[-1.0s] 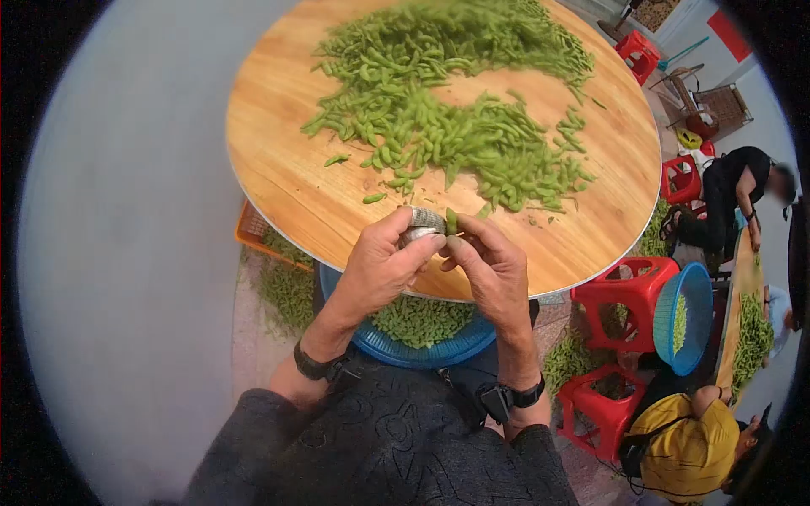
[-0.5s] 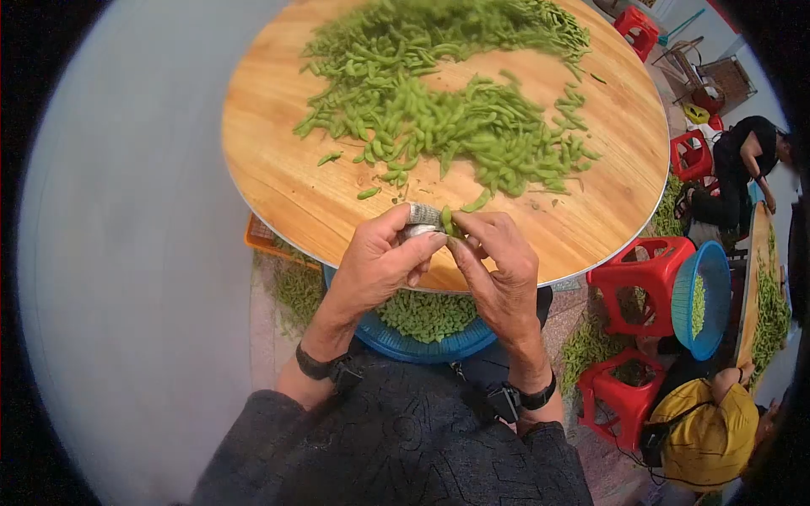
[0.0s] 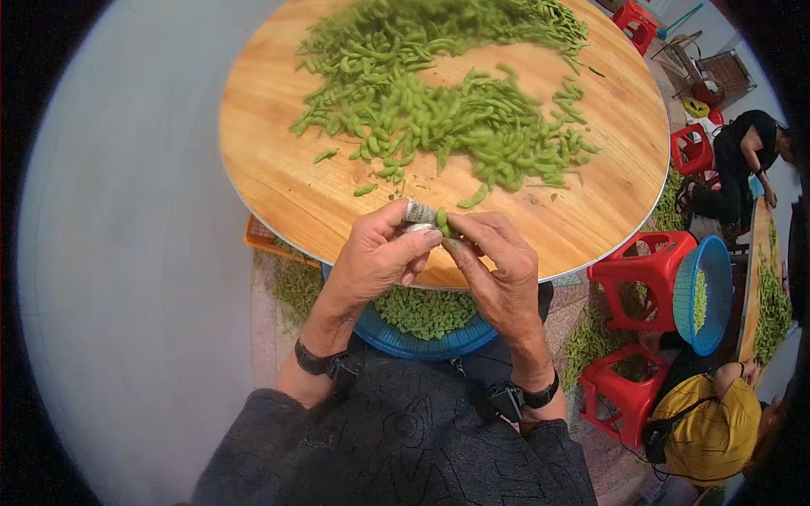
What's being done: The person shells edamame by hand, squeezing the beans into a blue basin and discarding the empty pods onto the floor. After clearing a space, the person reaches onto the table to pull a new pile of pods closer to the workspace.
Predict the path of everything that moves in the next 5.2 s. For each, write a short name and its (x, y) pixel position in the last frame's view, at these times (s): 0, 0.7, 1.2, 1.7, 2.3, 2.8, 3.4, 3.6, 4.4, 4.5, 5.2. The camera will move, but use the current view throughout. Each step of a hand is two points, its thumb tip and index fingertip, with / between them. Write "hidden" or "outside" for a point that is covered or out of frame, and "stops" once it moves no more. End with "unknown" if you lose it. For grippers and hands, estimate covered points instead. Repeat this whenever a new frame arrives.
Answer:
green edamame pod: (443, 223) (444, 231) (430, 221) (428, 223) (439, 242) (425, 228) (429, 237) (428, 226) (425, 233) stops
left hand: (434, 231)/(436, 231) (433, 232)/(432, 235) (423, 224)/(424, 231) (417, 228)/(417, 235) (429, 245)/(422, 252) (417, 239)/(411, 241) (415, 236)/(418, 239) (416, 232)/(410, 245) (417, 240)/(413, 248) (417, 239)/(413, 248) (412, 244)/(411, 253)
right hand: (454, 243)/(452, 215) (450, 251)/(447, 225) (438, 244)/(435, 213) (437, 238)/(428, 230) (433, 240)/(429, 230) (431, 231)/(424, 221) (441, 228)/(424, 223) (431, 232)/(428, 216) (433, 231)/(418, 224) (435, 230)/(419, 222) (425, 233)/(410, 239)

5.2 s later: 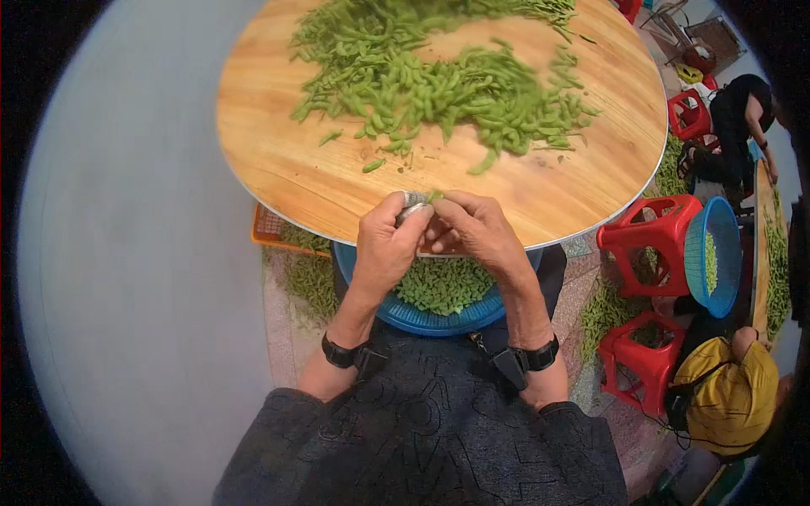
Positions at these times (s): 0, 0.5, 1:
left hand: (428, 210)/(427, 220) (424, 208)/(424, 213) (412, 202)/(415, 204)
right hand: (440, 198)/(425, 206) (435, 202)/(436, 226) (439, 208)/(428, 222)

